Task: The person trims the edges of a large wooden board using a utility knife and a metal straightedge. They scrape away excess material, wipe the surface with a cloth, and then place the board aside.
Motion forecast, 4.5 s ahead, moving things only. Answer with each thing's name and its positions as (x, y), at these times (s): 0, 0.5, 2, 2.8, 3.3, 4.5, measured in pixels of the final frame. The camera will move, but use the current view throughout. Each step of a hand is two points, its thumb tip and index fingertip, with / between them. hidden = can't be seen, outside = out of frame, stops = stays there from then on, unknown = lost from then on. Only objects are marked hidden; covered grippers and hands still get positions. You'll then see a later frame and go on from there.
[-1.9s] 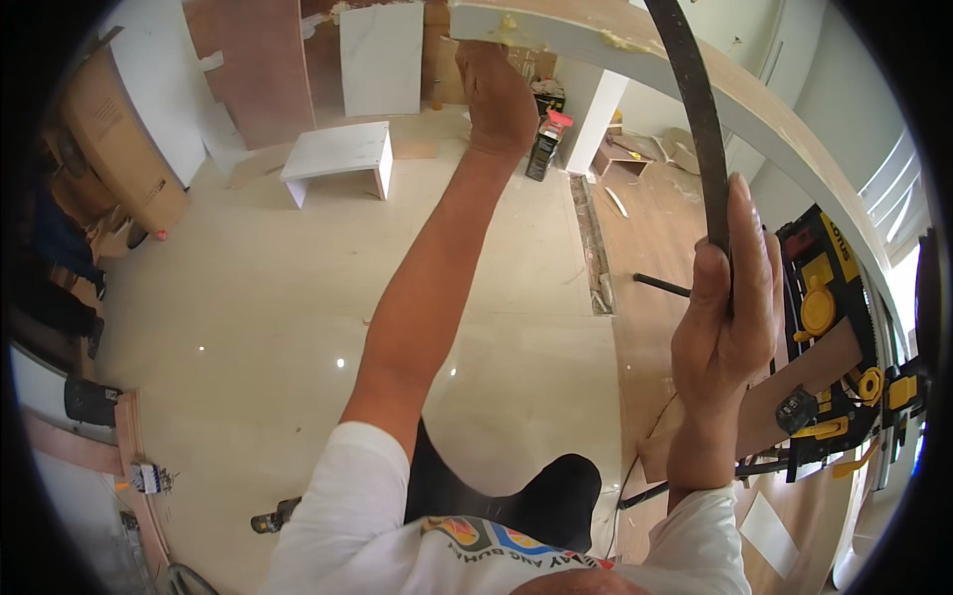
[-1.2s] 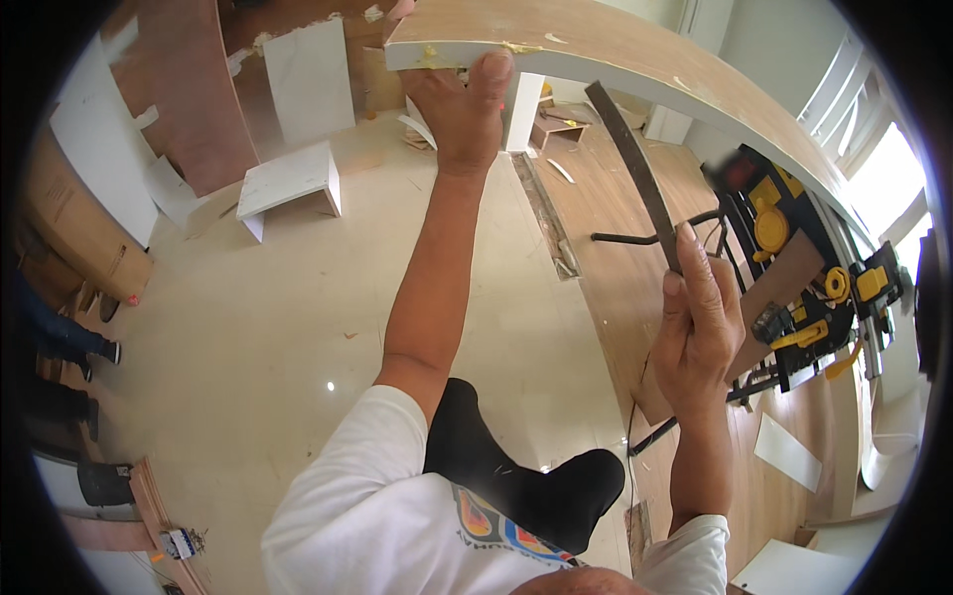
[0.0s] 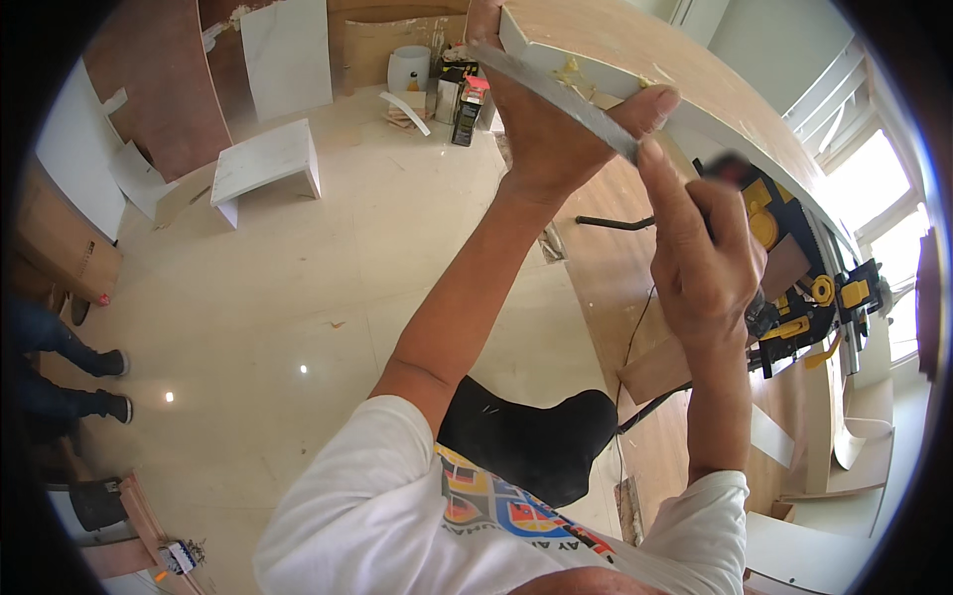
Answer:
metal file with red and black handle: (599, 123) (584, 108) (594, 126) (567, 71) (581, 78) (665, 46)
left hand: (646, 99)/outside (662, 101)/outside (672, 111)/(532, 4) stops
right hand: (669, 199)/(638, 142) (673, 189)/(633, 125) (674, 242)/(637, 159) (684, 195)/(629, 93) (701, 205)/(631, 95) (786, 242)/(735, 113)

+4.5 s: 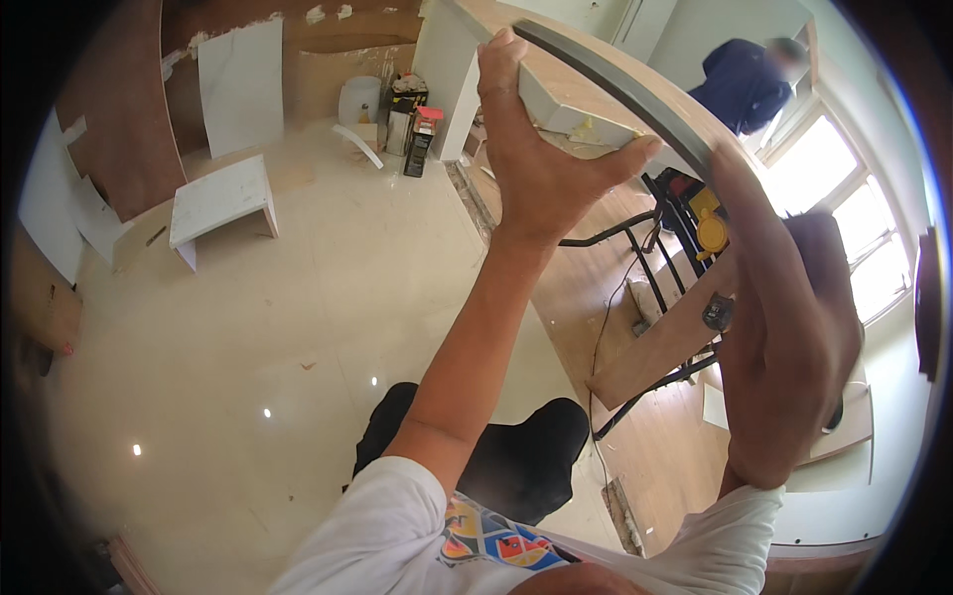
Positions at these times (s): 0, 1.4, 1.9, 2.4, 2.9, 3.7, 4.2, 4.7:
metal file with red and black handle: (663, 116) (593, 154) (584, 124) (710, 135) (617, 342) (560, 369) stops
left hand: (643, 149)/(519, 49) (628, 136)/(511, 51) (630, 127)/(508, 45) (632, 142)/(501, 46) (539, 128)/(485, 76) (445, 122)/(449, 124) (495, 93)/(484, 97) (479, 105)/(465, 107)
right hand: (750, 262)/(716, 174) (690, 245)/(635, 164) (684, 229)/(623, 144) (726, 208)/(724, 137) (611, 360)/(607, 339) (561, 359)/(554, 354) (555, 359)/(548, 354) (555, 360)/(545, 356)

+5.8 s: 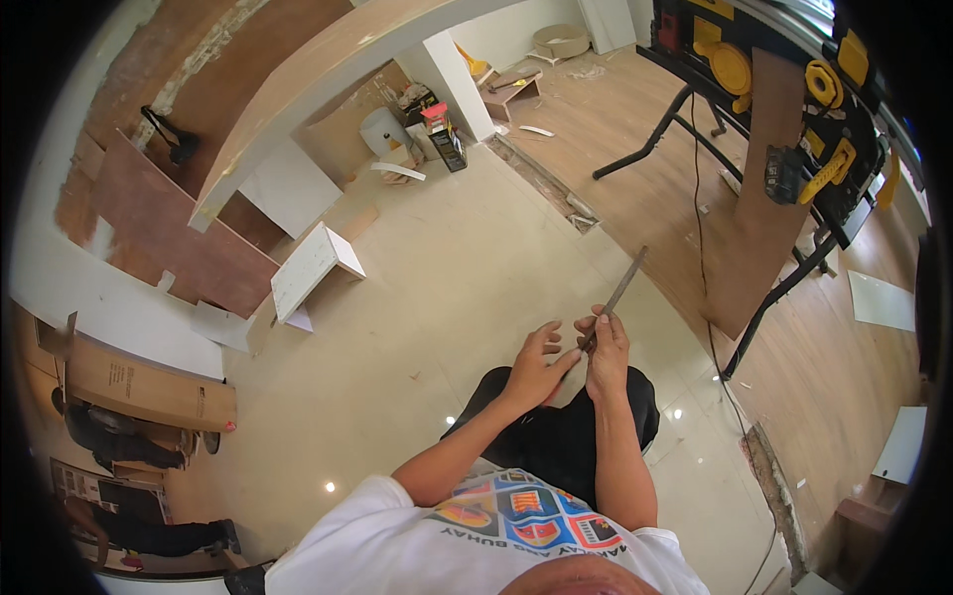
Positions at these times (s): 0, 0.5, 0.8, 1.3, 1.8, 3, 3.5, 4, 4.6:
metal file with red and black handle: (609, 308) (592, 340) (494, 400) (312, 498) (272, 466) (266, 423) (275, 424) (318, 425) (559, 324)
left hand: (572, 353)/(560, 330) (565, 375)/(552, 380) (480, 427)/(463, 432) (311, 511)/(311, 526) (268, 478)/(272, 490) (266, 438)/(269, 454) (274, 441)/(276, 457) (304, 437)/(303, 447) (507, 374)/(492, 390)
right hand: (598, 316)/(588, 312) (593, 350)/(575, 353) (553, 381)/(540, 384) (563, 443)/(551, 464) (322, 265)/(351, 283) (339, 279)/(350, 296) (408, 300)/(421, 332) outside outside

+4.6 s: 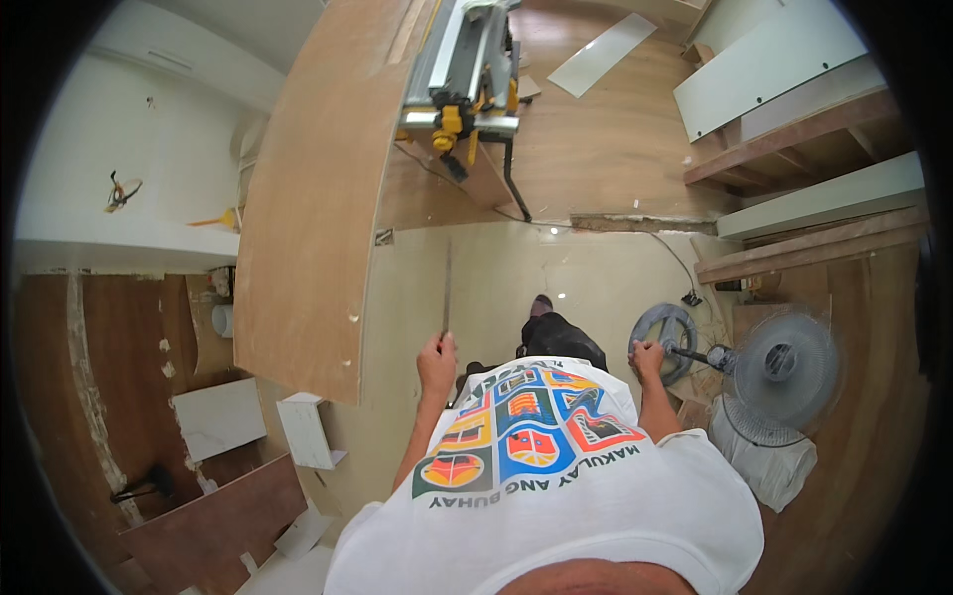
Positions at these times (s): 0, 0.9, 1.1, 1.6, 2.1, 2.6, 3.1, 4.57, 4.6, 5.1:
metal file with red and black handle: (445, 315) (433, 116) (433, 116) (433, 116) (433, 116) (433, 116) (433, 116) (433, 116) (433, 116) hidden
yellow and black utility knife: hidden (486, 115) (486, 115) (486, 115) (486, 115) (486, 115) (486, 115) (486, 115) (486, 115) (524, 101)
left hand: (449, 336)/(450, 343) (415, 82)/(412, 86) (441, 32)/(435, 36) (478, 27)/(464, 20) (465, 29)/(451, 26) (469, 23)/(455, 21) (477, 12)/(458, 12) (513, 117)/(494, 111) (515, 117)/(497, 112) (548, 103)/(538, 98)
right hand: (635, 341)/(635, 350) (674, 273)/(667, 285) (674, 231)/(671, 240) (669, 103)/(663, 110) (643, 52)/(639, 60) (595, 39)/(594, 50) (535, 24)/(532, 34) (525, 42)/(530, 53) (526, 42)/(532, 53) (571, 26)/(565, 34)

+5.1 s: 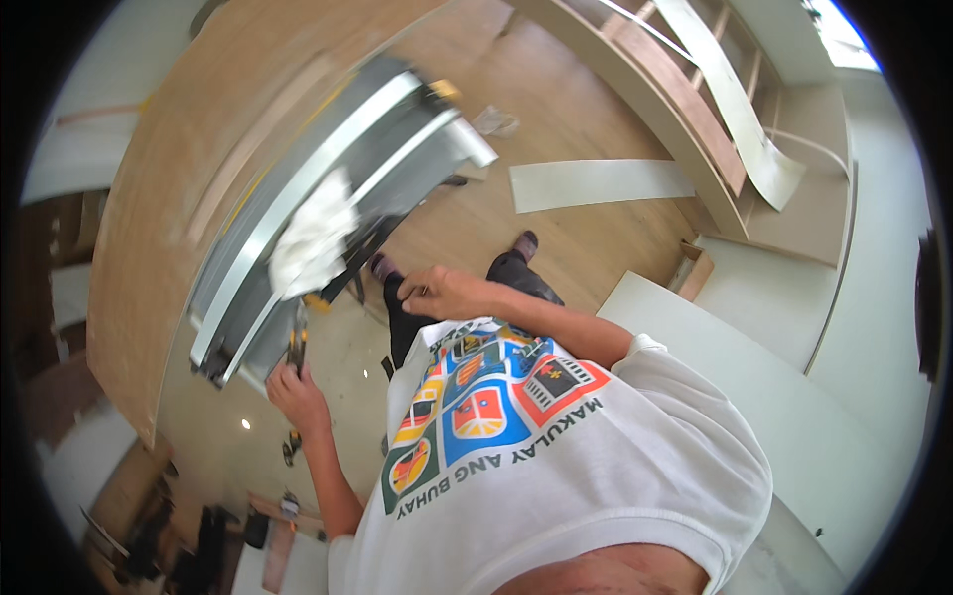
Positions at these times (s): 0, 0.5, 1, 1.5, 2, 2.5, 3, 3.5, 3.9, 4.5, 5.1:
yellow and black utility knife: (298, 336) (582, 206) (669, 134) (685, 27) (652, 16) outside outside outside stops
left hand: (309, 366)/(296, 364) (590, 234)/(571, 205) (627, 121)/(618, 116) (606, 33)/(594, 35) (548, 28)/(546, 30) (547, 9)/(541, 10) outside outside outside outside outside
right hand: (415, 305)/(409, 296) (606, 197)/(591, 194) (680, 102)/(669, 107) (677, 2)/(675, 7) outside outside outside outside outside stops

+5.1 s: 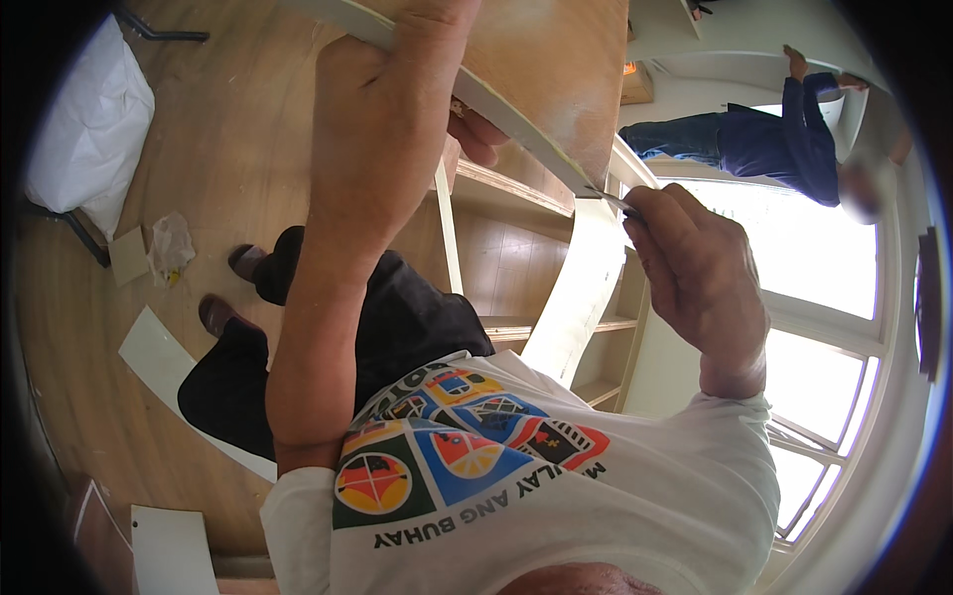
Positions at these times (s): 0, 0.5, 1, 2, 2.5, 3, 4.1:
yellow and black utility knife: (631, 211) (615, 201) (592, 190) (603, 198) (594, 195) (594, 185) (578, 184)
left hand: outside/(508, 18) outside/(505, 19) outside/(489, 31) outside/(484, 79) outside/(479, 49) outside/(472, 53) outside/(450, 69)
right hand: (637, 232)/(639, 220) (618, 223)/(626, 219) (587, 213)/(599, 207) (598, 212)/(605, 207) (581, 208)/(591, 204) (584, 203)/(594, 194) (566, 200)/(580, 201)

